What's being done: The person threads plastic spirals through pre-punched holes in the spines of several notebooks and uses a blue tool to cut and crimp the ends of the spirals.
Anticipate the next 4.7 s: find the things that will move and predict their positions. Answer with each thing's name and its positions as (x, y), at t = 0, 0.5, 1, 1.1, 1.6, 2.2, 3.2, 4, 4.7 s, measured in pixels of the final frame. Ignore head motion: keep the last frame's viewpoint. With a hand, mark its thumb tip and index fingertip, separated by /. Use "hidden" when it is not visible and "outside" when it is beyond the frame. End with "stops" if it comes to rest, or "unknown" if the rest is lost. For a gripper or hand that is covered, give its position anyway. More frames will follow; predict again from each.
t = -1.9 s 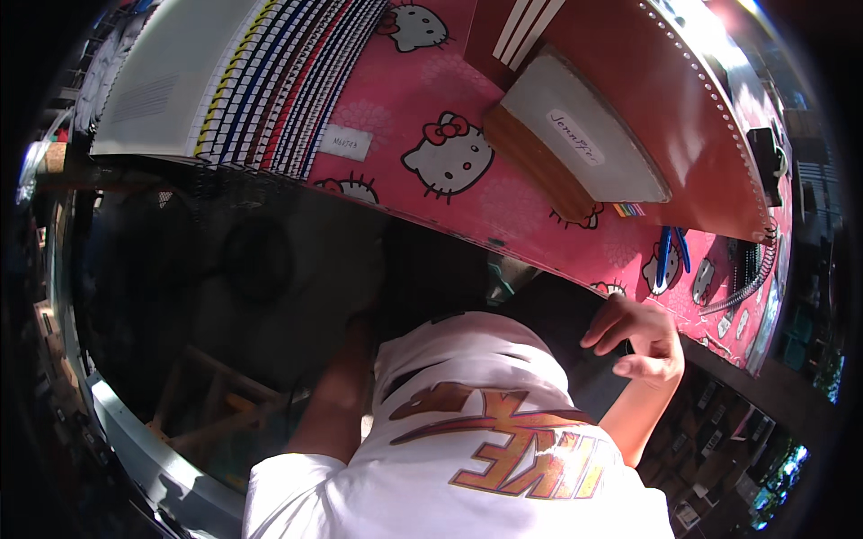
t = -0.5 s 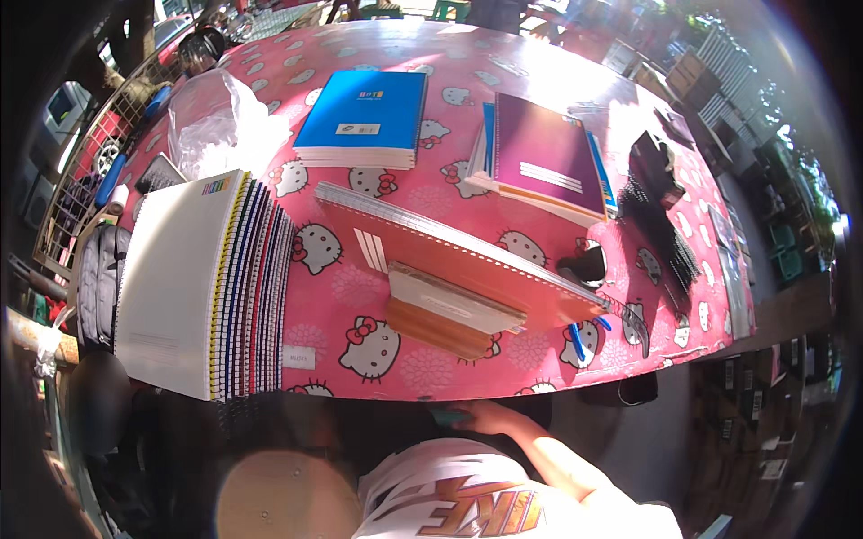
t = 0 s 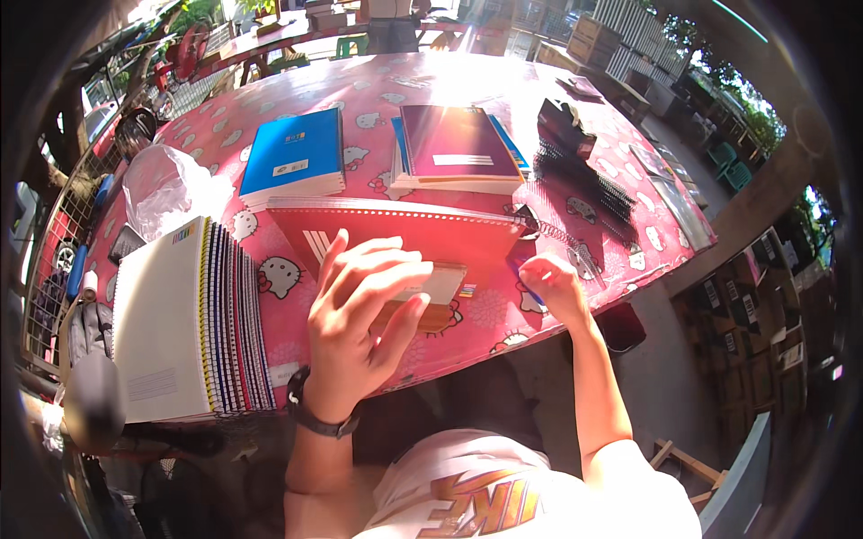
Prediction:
red-brown notebook: (438, 245) (364, 236) (365, 228) (363, 227) (368, 224) (347, 224) (320, 226) (390, 258) (373, 248)
black spiral coil: (573, 249) (554, 246) (561, 237) (551, 230) (556, 242) (584, 268) (542, 267) (512, 256) (492, 258)
black curved rubber pad: (526, 221) (506, 232) (506, 233) (506, 232) (504, 235) (535, 216) (488, 219) (461, 199) (417, 202)
left hand: (424, 301)/(427, 273) (504, 237)/(498, 219) (507, 240)/(495, 223) (508, 244)/(494, 228) (491, 224)/(490, 227) (482, 256)/(454, 237) (458, 259)/(426, 233) (436, 252)/(397, 231) (427, 254)/(380, 198)
right hand: (517, 278)/(521, 273) (494, 253)/(511, 218) (495, 256)/(511, 221) (494, 254)/(511, 219) (496, 256)/(510, 221) (599, 206)/(514, 234) (517, 215)/(470, 221) (495, 207)/(446, 212) (432, 205)/(419, 205)

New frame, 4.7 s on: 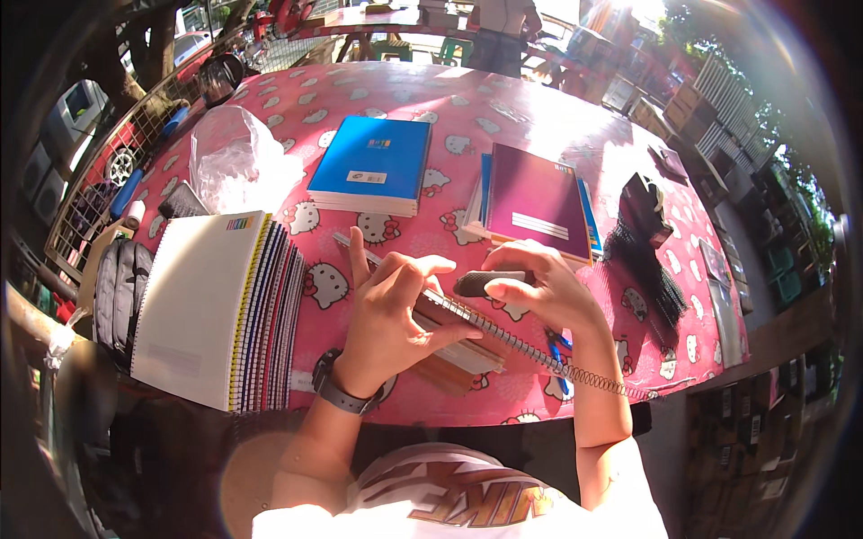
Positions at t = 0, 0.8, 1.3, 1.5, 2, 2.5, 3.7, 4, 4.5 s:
red-brown notebook: (429, 313) (451, 317) (458, 313) (450, 316) (444, 318) (452, 321) (475, 284) (486, 273) (482, 273)
black spiral coil: (537, 354) (530, 331) (513, 323) (505, 327) (491, 329) (482, 316) (478, 257) (482, 249) (482, 247)
black curved rubber pad: (485, 284) (462, 270) (436, 264) (424, 267) (406, 263) (391, 257) (600, 320) stops
blue-handled cutting pliers: (557, 356) (557, 356) (557, 356) (557, 356) (557, 356) (557, 356) (557, 356) (565, 355) (500, 364)
wooden slotted notebook stand: (456, 361) (433, 350) (433, 350) (433, 350) (433, 350) (433, 350) (473, 321) (484, 312) (484, 312)
left hand: (478, 334)/(451, 267) (386, 274)/(366, 239) (390, 270)/(366, 229) (388, 272)/(367, 227) (375, 273)/(355, 232) (363, 257)/(359, 227) (448, 345)/(427, 323) (417, 319)/(406, 302) (416, 318)/(394, 312)
right hand: (499, 296)/(486, 279) (494, 278)/(469, 254) (466, 258)/(444, 249) (459, 265)/(436, 253) (424, 265)/(429, 241) (428, 243)/(409, 237) (554, 376)/(588, 344) (550, 374)/(570, 344) (483, 399)/(473, 351)

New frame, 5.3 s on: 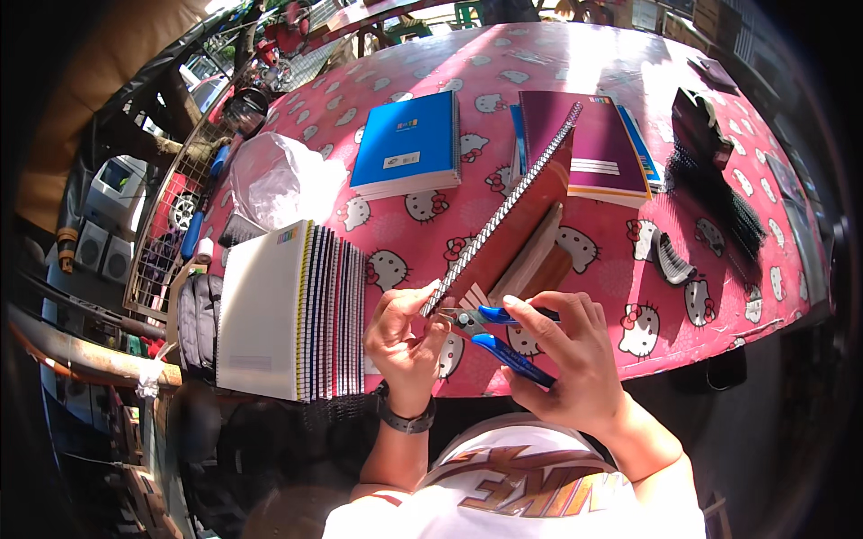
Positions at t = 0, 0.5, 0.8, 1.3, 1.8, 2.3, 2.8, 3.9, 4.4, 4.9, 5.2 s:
red-brown notebook: (515, 232) (513, 232) (517, 230) (507, 233) (527, 253) (227, 292) (285, 299) (255, 319) stops
black spiral coil: (504, 208) (503, 208) (507, 207) (501, 201) (419, 234) (333, 273) (352, 299) (303, 310) stops
blue-handled cutting pliers: (496, 331) (495, 341) (493, 344) (592, 294) (621, 313) stops
purple notebook: (591, 143) (591, 143) (591, 143) (591, 143) (591, 143) (591, 143) (591, 143) (591, 143) (586, 127) (563, 131) (561, 130)
left hand: (448, 311)/(433, 289) (448, 313)/(433, 289) (451, 315)/(438, 291) (455, 303)/(441, 289) (472, 296)/(477, 251) (179, 375)/(168, 355) (206, 357)/(221, 336) (470, 348)/(430, 310) (516, 189)/(518, 188) (532, 184)/(536, 176) (529, 181)/(536, 170)
right hand: (515, 370)/(511, 301) (518, 379)/(510, 310) (512, 387)/(509, 322) (588, 327)/(605, 276) (541, 242)/(516, 207) (240, 178)/(260, 133) (317, 203)/(320, 199) (607, 189)/(603, 175) (570, 179)/(565, 164) (546, 184)/(549, 161) (548, 182)/(545, 157)

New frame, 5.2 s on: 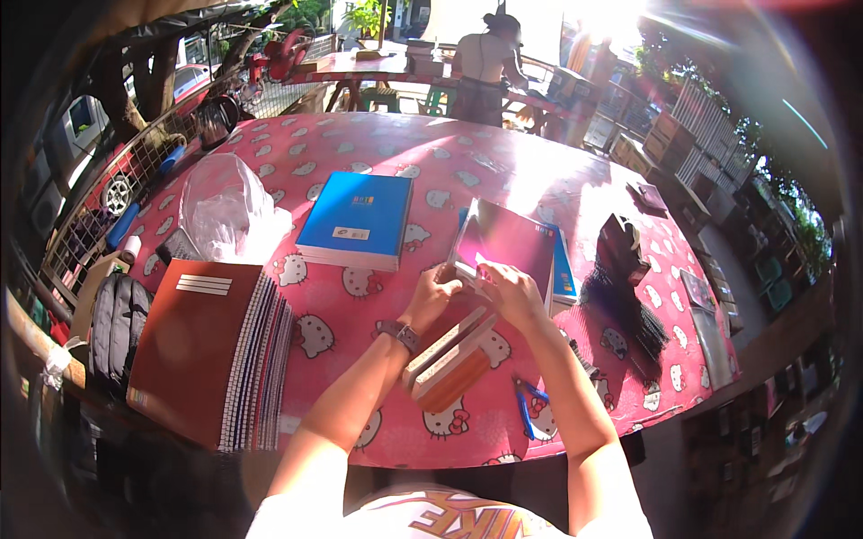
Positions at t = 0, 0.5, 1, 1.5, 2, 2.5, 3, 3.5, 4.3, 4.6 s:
orange notebook: hidden hidden hidden (469, 256) (463, 204) (450, 222) (458, 263) (423, 264) (469, 299) (462, 297)
purple notebook: (508, 245) (515, 245) (516, 248) (525, 257) (530, 256) (541, 258) stops
left hand: (462, 281)/(470, 272) (468, 281)/(468, 250) (469, 272)/(466, 251) (462, 266)/(467, 267) (434, 178)/(435, 174) (266, 170)/(234, 138) (334, 259)/(299, 234) (315, 246)/(281, 221) (366, 302)/(320, 279) (353, 309)/(315, 283)
right hand: (479, 285)/(481, 262) (468, 265)/(478, 249) (482, 281)/(485, 256) (503, 310)/(499, 284) (502, 294)/(502, 279) (498, 260)/(519, 218) (536, 286)/(513, 270) (501, 297)/(498, 286) (513, 310)/(512, 289) (514, 312)/(517, 298)

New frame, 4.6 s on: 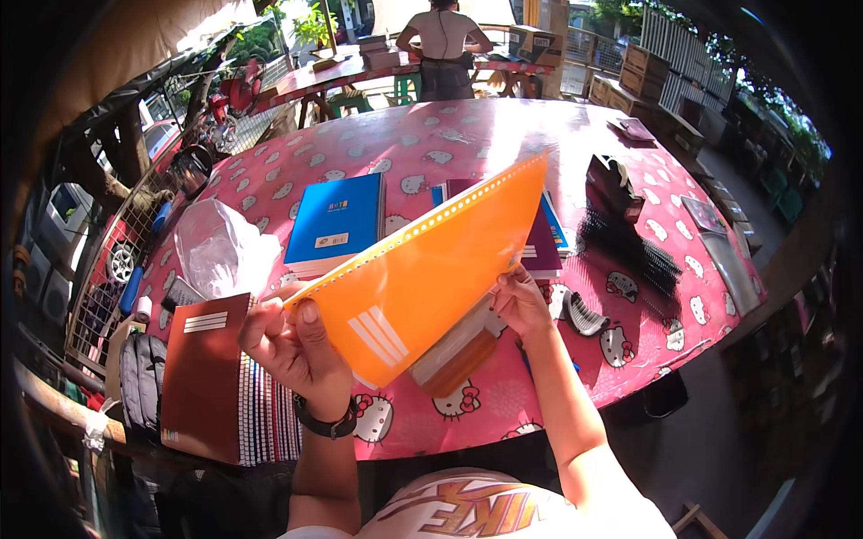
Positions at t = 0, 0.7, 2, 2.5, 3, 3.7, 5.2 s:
orange notebook: (425, 276) (445, 290) (418, 337) (394, 337) (404, 332) (399, 328) (395, 326)
black spiral coil: hidden hidden hidden hidden hidden (617, 359) (556, 353)
left hand: (307, 313)/(268, 298) (356, 283)/(335, 260) (295, 298)/(280, 269) (513, 370)/(504, 333) (520, 369)/(533, 340) (526, 375)/(529, 337) (495, 366)/(513, 347)
right hand: (501, 278)/(502, 263) (497, 313)/(497, 301) (582, 302)/(594, 291) (581, 331)/(601, 306) (610, 269)/(615, 265) (620, 343)/(614, 310) (538, 366)/(523, 347)

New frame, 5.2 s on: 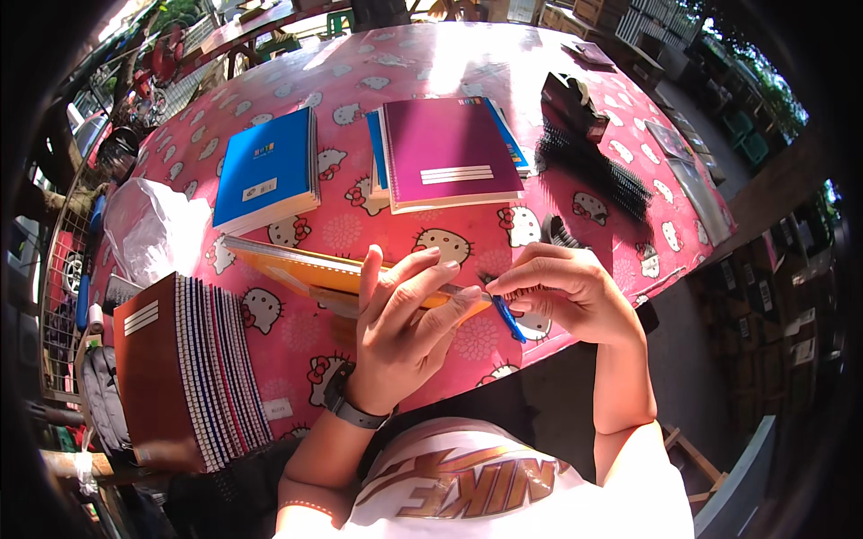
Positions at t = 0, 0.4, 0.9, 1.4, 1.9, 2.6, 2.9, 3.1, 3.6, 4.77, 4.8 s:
black spiral coil: (533, 292) (531, 276) (525, 276) (526, 281) (531, 281) (521, 301) (528, 302) (529, 301) (514, 299) hidden hidden
left hand: (460, 311)/(480, 289) (467, 290)/(485, 273) (473, 284)/(487, 271) (473, 290)/(483, 281) (479, 287)/(488, 268) (474, 307)/(492, 281) (488, 311)/(487, 286) (489, 316)/(484, 290) (470, 300)/(458, 283) (469, 299)/(458, 267) (470, 299)/(458, 267)
right hand: (512, 308)/(493, 288) (515, 280)/(498, 264) (514, 286)/(501, 264) (509, 291)/(500, 270) (509, 299)/(501, 267) (496, 311)/(503, 293) (499, 315)/(499, 283) (495, 314)/(496, 286) (489, 303)/(494, 283) (490, 300)/(466, 271) (489, 301)/(465, 273)

